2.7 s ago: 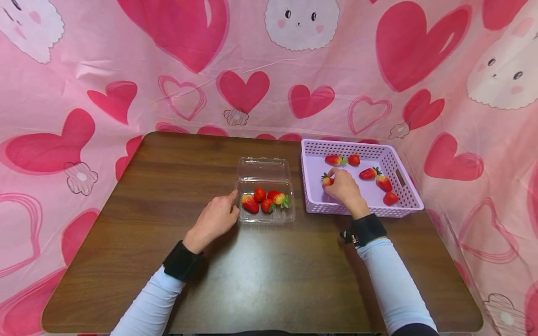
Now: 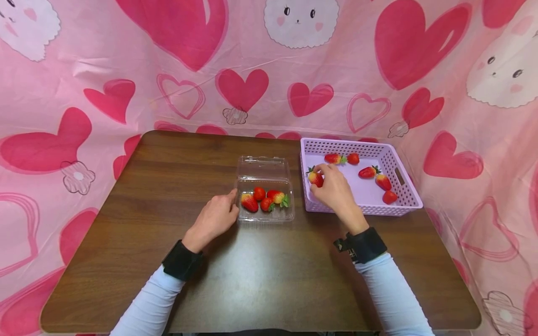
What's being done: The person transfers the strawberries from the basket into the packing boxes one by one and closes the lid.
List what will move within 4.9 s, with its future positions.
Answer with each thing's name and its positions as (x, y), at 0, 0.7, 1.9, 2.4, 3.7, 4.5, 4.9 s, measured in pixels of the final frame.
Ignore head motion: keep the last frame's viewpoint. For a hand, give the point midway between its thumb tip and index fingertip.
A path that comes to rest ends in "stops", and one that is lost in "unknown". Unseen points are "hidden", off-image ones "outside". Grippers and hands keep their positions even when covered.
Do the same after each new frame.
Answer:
red and yellow strawberry with green leaves: (315, 178) (307, 182) (292, 191) (287, 196) (279, 203) (275, 205) (274, 207)
right hand: (315, 180) (305, 183) (289, 194) (284, 200) (277, 207) (273, 209) (273, 211)

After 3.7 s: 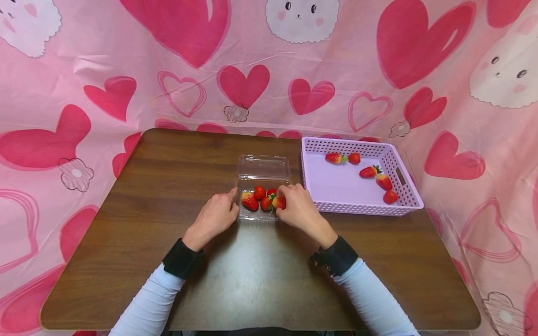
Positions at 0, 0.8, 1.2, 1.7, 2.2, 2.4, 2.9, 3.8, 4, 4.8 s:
right hand: (278, 206) (274, 208) (273, 210) (274, 213) (274, 212) (274, 212) (273, 209) (287, 191) (295, 186) (333, 178)

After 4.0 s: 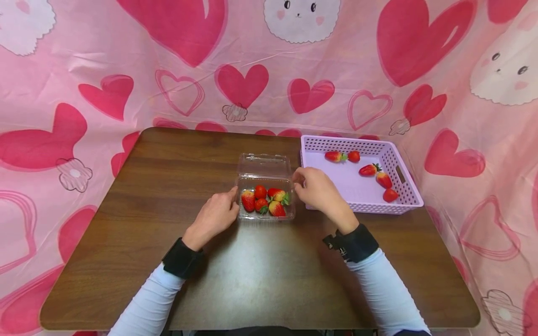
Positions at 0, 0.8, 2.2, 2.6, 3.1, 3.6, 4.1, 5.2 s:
small red strawberry: (390, 195) (390, 195) hidden hidden hidden hidden (377, 198) (373, 198)
right hand: (294, 185) (332, 177) (367, 185) (376, 189) (384, 194) (385, 196) (381, 197) (376, 197)

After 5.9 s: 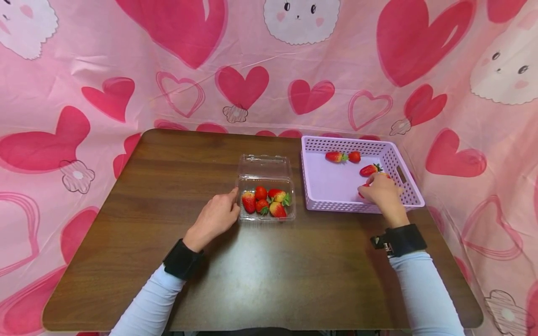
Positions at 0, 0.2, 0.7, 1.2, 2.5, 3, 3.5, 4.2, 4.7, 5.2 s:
small red strawberry: (365, 190) (362, 188) (357, 186) (351, 186) (333, 183) (326, 184) (316, 186) (300, 191) (284, 199) (276, 204)
right hand: (366, 188) (363, 187) (357, 184) (351, 184) (334, 182) (326, 181) (316, 183) (295, 191) (280, 200) (271, 205)

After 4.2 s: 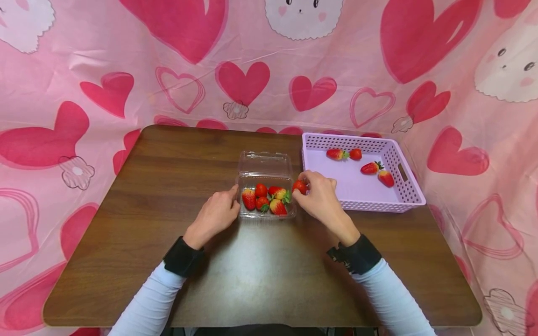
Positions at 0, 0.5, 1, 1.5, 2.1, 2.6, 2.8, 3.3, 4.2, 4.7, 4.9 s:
small red strawberry: (300, 189) (285, 196) (276, 202) (271, 205) (268, 208) (266, 209) stops
right hand: (296, 189) (280, 198) (271, 202) (267, 205) (265, 206) (266, 208) (267, 207) (268, 209) (273, 205) (281, 197) (286, 192)

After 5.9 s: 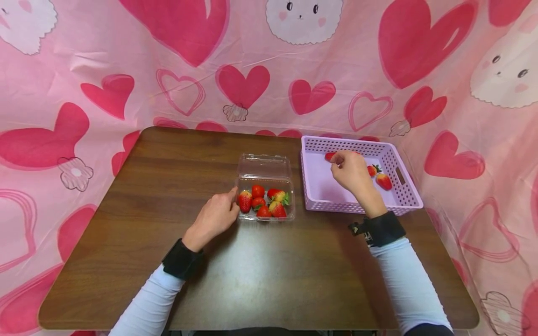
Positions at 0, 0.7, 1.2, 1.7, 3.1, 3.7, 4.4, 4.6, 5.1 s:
long red strawberry with yellow top: (383, 181) hidden hidden hidden (379, 181) (371, 189) (364, 190) (362, 188) (358, 188)
right hand: (334, 163) (362, 165) (378, 171) (383, 178) (380, 184) (374, 187) (372, 191) (369, 191) (364, 191)

